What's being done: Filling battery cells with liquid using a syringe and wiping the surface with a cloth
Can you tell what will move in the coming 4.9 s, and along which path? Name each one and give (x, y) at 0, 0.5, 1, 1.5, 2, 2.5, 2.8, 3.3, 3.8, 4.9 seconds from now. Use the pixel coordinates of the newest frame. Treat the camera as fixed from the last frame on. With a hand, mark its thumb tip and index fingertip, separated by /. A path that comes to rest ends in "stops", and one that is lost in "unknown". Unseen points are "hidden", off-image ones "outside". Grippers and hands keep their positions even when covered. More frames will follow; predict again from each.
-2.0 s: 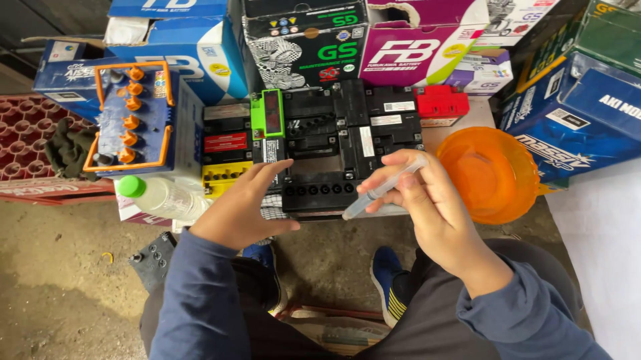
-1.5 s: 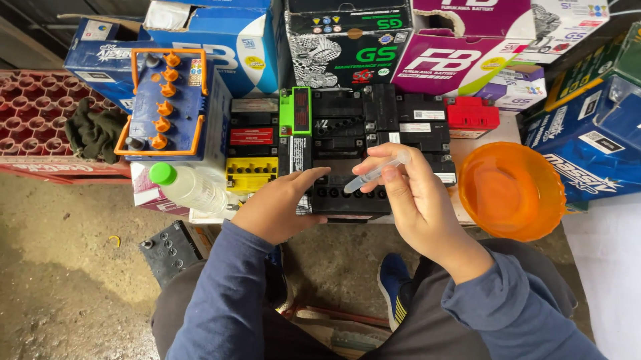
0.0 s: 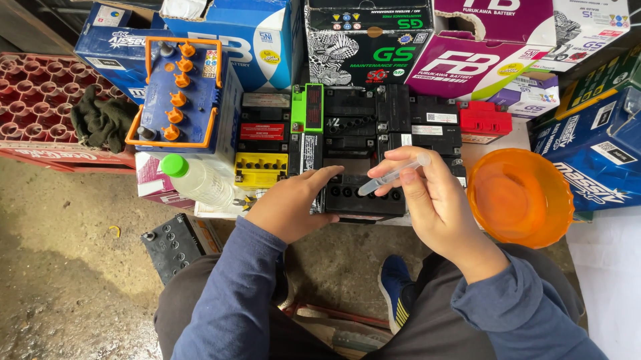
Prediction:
clear plastic syringe: (394, 175) (379, 178) (376, 175) (378, 174) (395, 169) (434, 167) (433, 171) (431, 175) stops
small black battery with six open cells: (365, 197) (365, 197) (365, 197) (364, 195) (365, 190) (379, 186) (379, 188) (376, 191) stops
left hand: (327, 221)/(338, 167) (329, 221)/(338, 166) (328, 219)/(339, 166) (339, 220)/(336, 172) (339, 219)/(336, 164) (367, 226)/(367, 151) (358, 217)/(358, 165) (354, 219)/(354, 168) (356, 224)/(352, 174) (355, 222)/(352, 174)
right hand: (403, 174)/(390, 156) (381, 180)/(368, 173) (374, 185)/(363, 153) (379, 218)/(375, 169) (375, 217)/(371, 166) (389, 216)/(390, 167) (387, 217)/(388, 167) (399, 210)/(428, 138) (411, 193)/(475, 137) (411, 190)/(474, 150)

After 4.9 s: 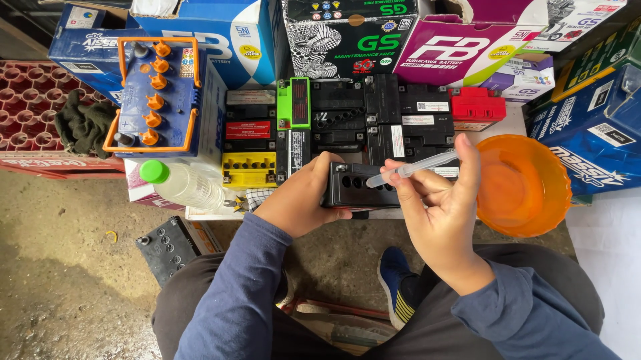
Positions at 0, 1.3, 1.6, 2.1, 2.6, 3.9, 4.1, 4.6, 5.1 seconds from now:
clear plastic syringe: (413, 169) (407, 170) (405, 170) (403, 171) (401, 171) (398, 173) (397, 173) stops
right hand: (396, 184)/(455, 139) (396, 185)/(444, 144) (394, 185)/(441, 146) (393, 186)/(434, 149) (392, 185)/(433, 148) (393, 185)/(427, 152) (393, 185)/(425, 151) (394, 185)/(423, 153) (394, 185)/(421, 154)

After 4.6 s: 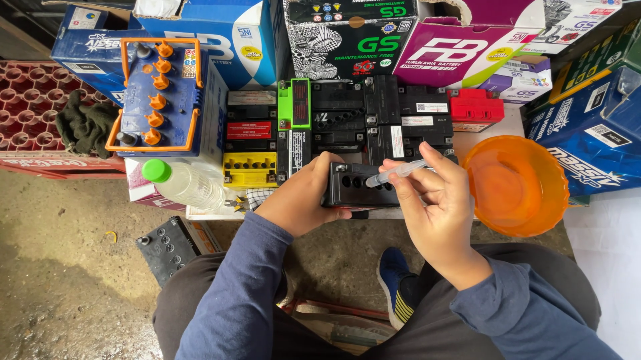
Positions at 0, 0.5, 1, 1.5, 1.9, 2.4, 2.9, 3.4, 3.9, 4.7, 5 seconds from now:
clear plastic syringe: (396, 173) (394, 173) (392, 174) (391, 174) (389, 175) (387, 176) (387, 176) (386, 177) (384, 178) (382, 164) (380, 171)
right hand: (394, 184)/(424, 152) (394, 184)/(421, 153) (393, 183)/(418, 154) (393, 183)/(415, 155) (392, 183)/(413, 156) (391, 183)/(411, 157) (392, 181)/(406, 158) (391, 177)/(399, 156) (389, 181)/(389, 154) (386, 164)/(384, 137) (381, 172)/(375, 146)

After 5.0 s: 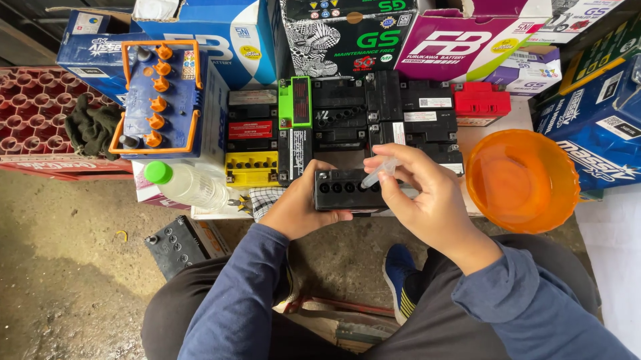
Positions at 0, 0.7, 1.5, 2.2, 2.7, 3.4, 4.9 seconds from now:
clear plastic syringe: (380, 174) (369, 181) (371, 179) (370, 175) (371, 175) (374, 175) (394, 157)
right hand: (381, 175)/(374, 149) (377, 187)/(355, 167) (377, 176)/(362, 171) (372, 168)/(360, 168) (372, 167)/(363, 171) (377, 167)/(366, 176) (385, 168)/(379, 144)

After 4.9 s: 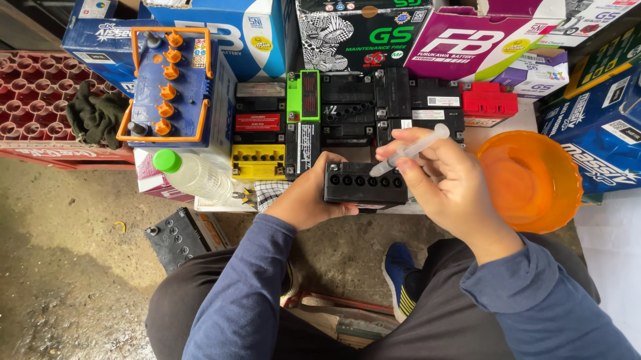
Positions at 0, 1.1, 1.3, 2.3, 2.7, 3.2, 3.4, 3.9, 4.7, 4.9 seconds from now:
clear plastic syringe: (409, 151) (368, 166) (361, 166) (355, 166) (353, 170) (353, 171) (352, 172) (351, 172) (364, 162) (380, 154)
right hand: (399, 163)/(393, 137) (363, 172)/(349, 159) (358, 174)/(343, 163) (358, 186)/(356, 136) (358, 181)/(352, 143) (354, 176)/(342, 143) (352, 174)/(340, 145) (355, 175)/(342, 152) (361, 166)/(363, 142) (379, 155)/(386, 131)

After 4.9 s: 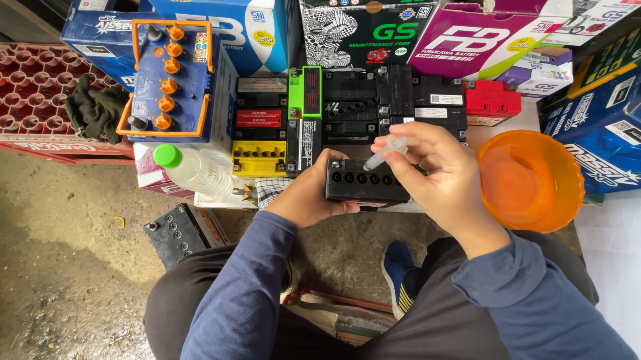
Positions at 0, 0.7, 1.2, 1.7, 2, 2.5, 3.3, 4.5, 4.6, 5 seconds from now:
clear plastic syringe: (386, 153) (374, 175) (370, 170) (370, 172) (370, 172) (372, 170) (373, 168) (376, 161) (377, 161) (391, 148)
right hand: (385, 154)/(392, 130) (374, 178)/(369, 165) (377, 179)/(364, 157) (371, 168)/(366, 166) (371, 166)/(368, 167) (371, 164)/(373, 171) (371, 158)/(375, 170) (366, 176)/(364, 161) (367, 174)/(361, 158) (383, 162)/(378, 130)

